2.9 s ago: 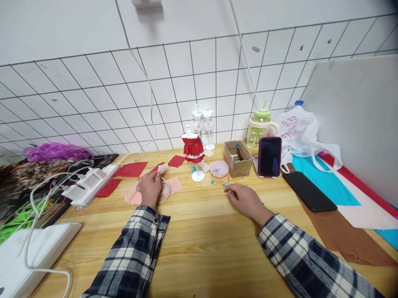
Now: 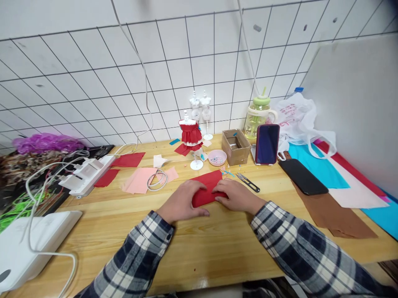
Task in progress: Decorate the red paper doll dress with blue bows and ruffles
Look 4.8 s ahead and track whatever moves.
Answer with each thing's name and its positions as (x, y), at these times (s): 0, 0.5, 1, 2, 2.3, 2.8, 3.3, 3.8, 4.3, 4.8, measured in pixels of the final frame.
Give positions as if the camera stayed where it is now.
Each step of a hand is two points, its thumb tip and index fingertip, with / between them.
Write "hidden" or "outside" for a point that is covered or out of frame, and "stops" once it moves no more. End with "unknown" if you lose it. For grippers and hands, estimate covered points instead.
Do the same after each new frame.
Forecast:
left hand: (206, 214)/(206, 190) (198, 192)/(200, 194) (196, 185)/(196, 175) (202, 188)/(200, 187) (200, 187)/(198, 186) (202, 190)/(202, 190) (197, 183)/(206, 185) (200, 187)/(203, 179) (192, 179)/(198, 177) (202, 189)/(200, 184)
right hand: (217, 199)/(213, 194) (218, 196)/(214, 191) (219, 187)/(218, 173) (218, 189)/(217, 183) (217, 191)/(212, 177) (216, 193)/(210, 184) (218, 183)/(216, 177) (219, 187)/(215, 177) (225, 185)/(219, 185) (220, 180)/(221, 181)

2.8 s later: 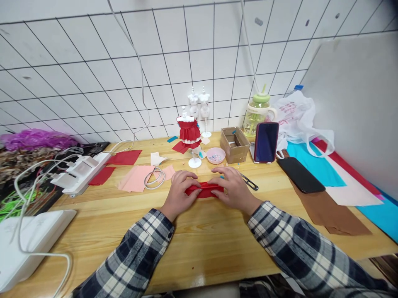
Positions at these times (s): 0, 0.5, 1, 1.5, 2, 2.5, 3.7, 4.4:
red paper sheet: (205, 190) (210, 189) (207, 184) (209, 188) (209, 188) (209, 195) (197, 182) (199, 183)
black thread snips: (249, 182) (249, 182) (249, 182) (249, 182) (249, 182) hidden (210, 190) (209, 191)
left hand: (200, 188)/(200, 188) (195, 181)/(204, 183) (198, 185)/(201, 177) (190, 177)/(196, 174) (201, 187)/(198, 182) (206, 202)/(204, 204) (200, 189)/(202, 187) (202, 191)/(202, 188)
right hand: (214, 191)/(209, 182) (217, 181)/(214, 175) (218, 184)/(214, 175) (223, 183)/(218, 183) (219, 178)/(220, 179) (222, 176)/(221, 175) (211, 189)/(214, 196) (210, 190)/(214, 197)

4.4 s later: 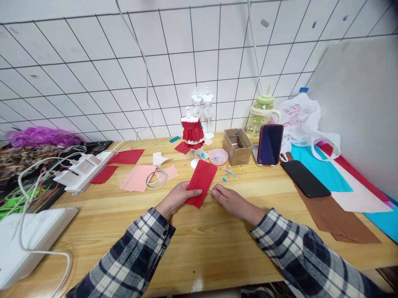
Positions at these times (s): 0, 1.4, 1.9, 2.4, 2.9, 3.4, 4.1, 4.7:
right hand: (213, 191)/(216, 199) (210, 194)/(211, 199) (210, 194)/(213, 200) (211, 193)/(211, 200) (210, 194)/(208, 198) (210, 195)/(209, 199) (210, 195)/(208, 198) (209, 195)/(203, 193)

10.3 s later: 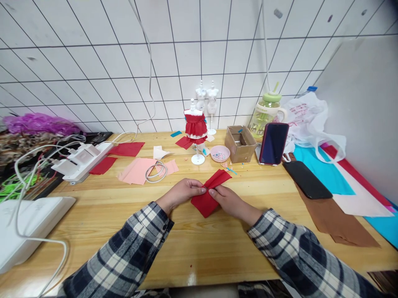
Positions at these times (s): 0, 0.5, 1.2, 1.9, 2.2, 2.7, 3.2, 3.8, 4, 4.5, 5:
red paper sheet: (209, 192) (208, 190) (208, 193) (207, 192) (209, 182) (217, 192) (210, 190) stops
black thread snips: (211, 190) (211, 189) (210, 191) (210, 191) (217, 182) (223, 184) (223, 183) (220, 185) (216, 185) (213, 186) (212, 186)
left hand: (208, 191)/(208, 192) (208, 192)/(208, 192) (209, 195)/(207, 196) (209, 196)/(208, 197) (203, 181)/(204, 182) (213, 207)/(216, 202) (211, 186)/(209, 190) (211, 188)/(208, 189) (209, 189)/(208, 191) (208, 187)/(206, 187) (208, 187)/(206, 187)
right hand: (209, 190)/(206, 194) (209, 190)/(207, 194) (208, 192)/(208, 198) (208, 191)/(210, 199) (214, 180)/(211, 187) (216, 194)/(213, 185) (213, 189)/(214, 181) (212, 186)/(213, 184) (216, 182)/(216, 188) (213, 186)/(214, 191) (213, 187)/(213, 192)

